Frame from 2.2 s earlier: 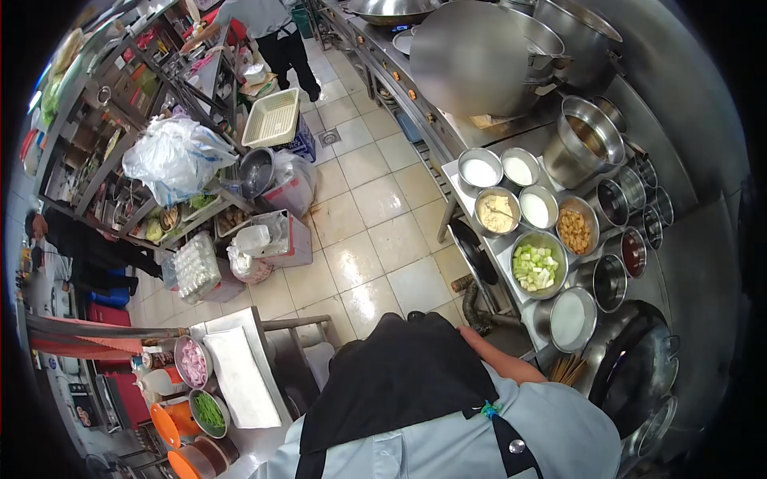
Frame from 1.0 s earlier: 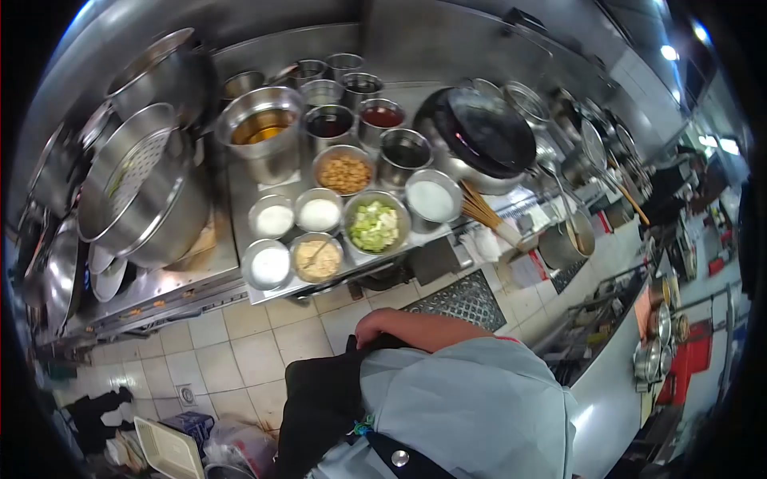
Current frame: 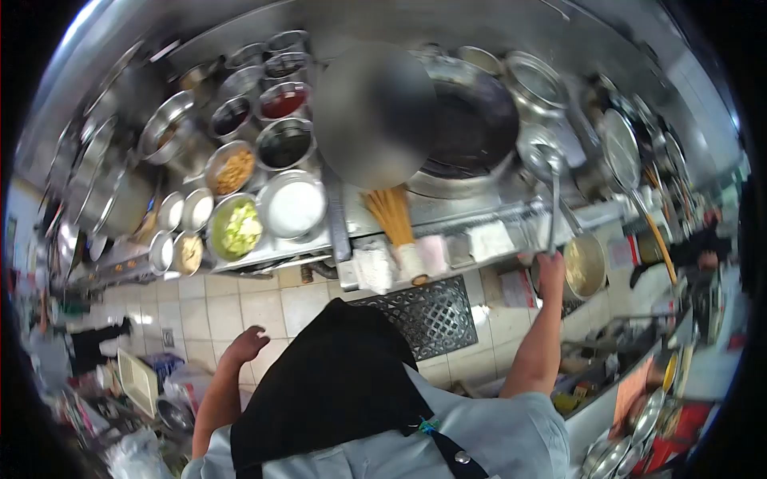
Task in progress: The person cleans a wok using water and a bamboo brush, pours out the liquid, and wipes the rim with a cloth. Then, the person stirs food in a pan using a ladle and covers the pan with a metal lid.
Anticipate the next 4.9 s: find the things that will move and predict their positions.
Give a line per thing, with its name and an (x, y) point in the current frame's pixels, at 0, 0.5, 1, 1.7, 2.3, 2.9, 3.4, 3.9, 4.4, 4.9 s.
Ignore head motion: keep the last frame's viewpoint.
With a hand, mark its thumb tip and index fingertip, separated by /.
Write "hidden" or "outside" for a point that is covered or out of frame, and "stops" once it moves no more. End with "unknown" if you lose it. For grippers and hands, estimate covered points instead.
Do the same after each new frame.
long-handled steel ladle: (555, 198) (292, 63) (110, 301) (80, 241) (82, 230) (68, 193) (92, 207) (109, 236) (100, 223) (86, 203)
domed steel lid: (68, 240) (68, 240) (68, 240) (68, 240) (77, 234) (43, 225) (62, 190) (87, 173) stops
left hand: (267, 342)/(263, 335) (248, 388)/(251, 393) (201, 407)/(205, 405) (68, 290)/(68, 290) (59, 222)/(57, 221) (25, 213)/(25, 211) (37, 169)/(38, 166) (64, 146)/(65, 141) (63, 147)/(67, 138) (42, 239)/(44, 237)
right hand: (541, 256)/(547, 257) (242, 262)/(248, 259) (130, 341)/(134, 335) (88, 276)/(92, 272) (81, 285)/(86, 283) (68, 276)/(71, 276) (85, 302)/(88, 304) (97, 320)/(102, 324) (88, 306)/(92, 310) (81, 296)/(82, 292)

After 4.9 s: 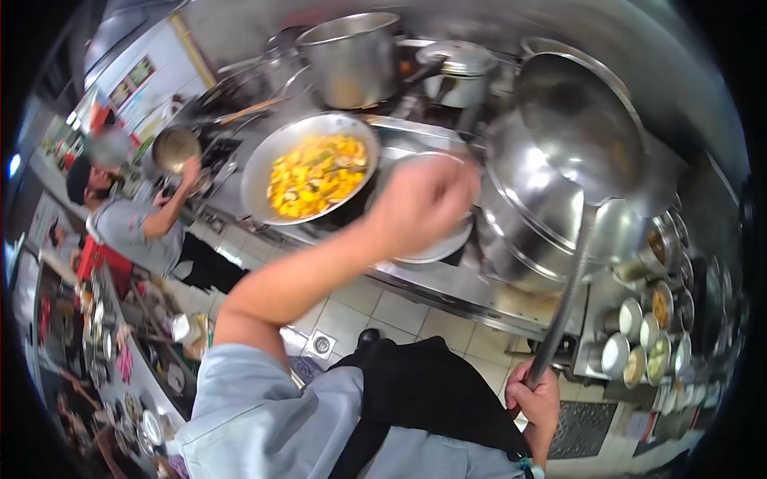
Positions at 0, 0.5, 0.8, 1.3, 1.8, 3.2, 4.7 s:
long-handled steel ladle: (585, 234) (343, 161) (334, 153) (312, 170) (317, 169) (333, 152) (279, 152)
yellow pumpkin and vegetable chunks: (316, 176) (316, 176) (316, 176) (290, 172) (298, 176) (287, 174) (292, 183)
left hand: (470, 192)/(470, 190) (280, 302)/(283, 308) (260, 287)/(265, 294) (246, 257)/(253, 262) (238, 250)/(244, 255) (276, 314)/(274, 320) (246, 294)/(249, 297)
right hand: (505, 384)/(516, 378) (358, 214)/(371, 205) (343, 184)/(356, 181) (324, 218)/(337, 216) (330, 196)/(337, 201) (346, 199)/(360, 189) (302, 160)/(307, 158)

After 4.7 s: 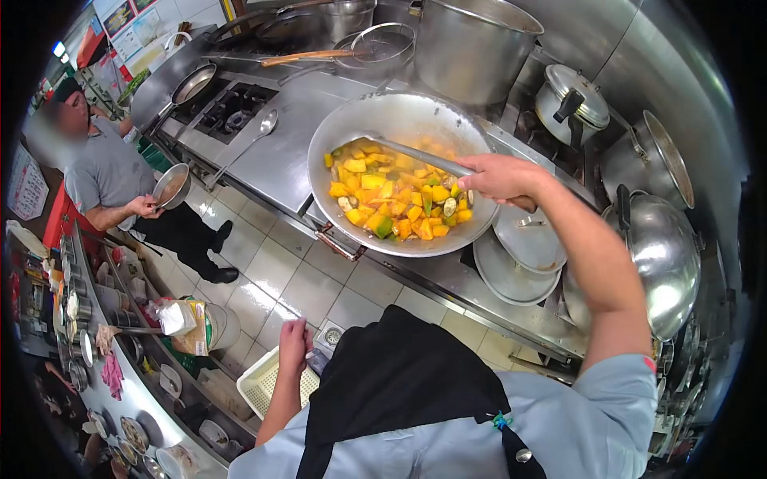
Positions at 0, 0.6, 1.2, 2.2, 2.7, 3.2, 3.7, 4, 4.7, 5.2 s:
long-handled steel ladle: (415, 153) (497, 192) (462, 230) (469, 180) (441, 202) (454, 168) (415, 190) (481, 190) (477, 238) (517, 200)
yellow pumpkin and vegetable chunks: (398, 189) (407, 195) (409, 178) (401, 183) (398, 194) (398, 187) (410, 202) (414, 208) (413, 187) (409, 181)
left hand: (303, 321)/(304, 322) (358, 265)/(325, 244) (363, 260)/(321, 229) (365, 267)/(318, 229) (365, 267)/(316, 231) (364, 265)/(315, 233) (365, 265)/(316, 235) (367, 266)/(317, 235) (365, 266)/(315, 231) (356, 270)/(333, 250)
right hand: (463, 185)/(456, 176) (582, 270)/(576, 228) (522, 295)/(524, 267) (475, 228)/(474, 222) (475, 299)/(469, 284) (465, 196)/(465, 207) (490, 223)/(480, 204) (575, 247)/(564, 215) (554, 294)/(550, 265) (551, 279)/(555, 257)

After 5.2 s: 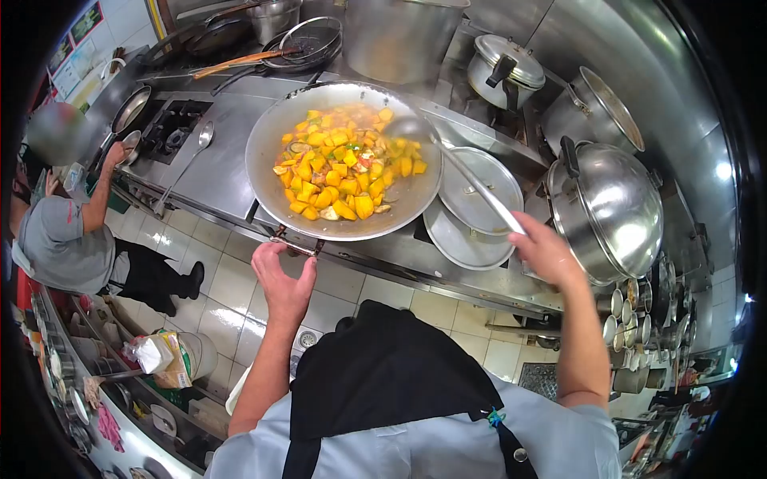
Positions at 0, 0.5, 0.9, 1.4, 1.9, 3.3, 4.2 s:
long-handled steel ladle: (458, 165) (419, 148) (394, 179) (391, 184) (405, 140) (466, 202) (385, 127)
left hand: (310, 262)/(284, 246) (315, 262)/(282, 242) (305, 266)/(269, 250) (307, 260)/(270, 243) (301, 269)/(263, 254) (279, 293)/(255, 291) (284, 316)/(261, 314)
right hand: (508, 236)/(507, 214) (443, 221)/(440, 211) (413, 222)/(404, 221) (429, 276)/(434, 264) (426, 180)/(422, 186) (535, 274)/(532, 237) (400, 168)/(399, 170)

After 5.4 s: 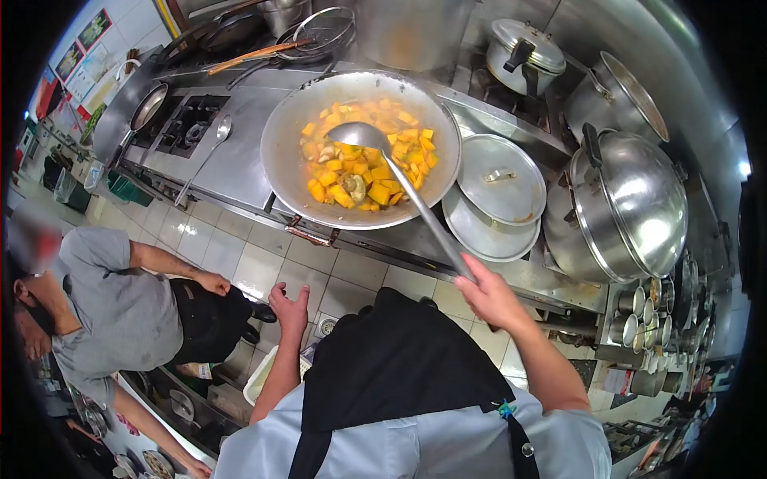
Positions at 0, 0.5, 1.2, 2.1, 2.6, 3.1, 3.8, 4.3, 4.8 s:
long-handled steel ladle: (404, 182) (409, 181) (680, 242) (701, 320) (711, 284) (691, 276) (655, 254) (652, 263) (664, 392)
domed steel lid: (641, 204) (641, 204) (641, 204) (691, 192) (424, 124) (371, 145) stops
yellow pumpkin and vegetable chunks: (368, 162) (402, 157) (702, 313) (702, 313) hidden hidden hidden hidden hidden
left hand: (307, 289)/(283, 285) (320, 290)/(305, 285) (677, 213)/(673, 196) unknown
right hand: (457, 283)/(456, 263) (440, 274)/(447, 276) (617, 334)/(618, 333) (648, 365)/(645, 360) (652, 345)/(646, 337) (625, 349)/(617, 346) (598, 339)/(595, 340) (608, 351)/(600, 353) (615, 432)/(609, 434)

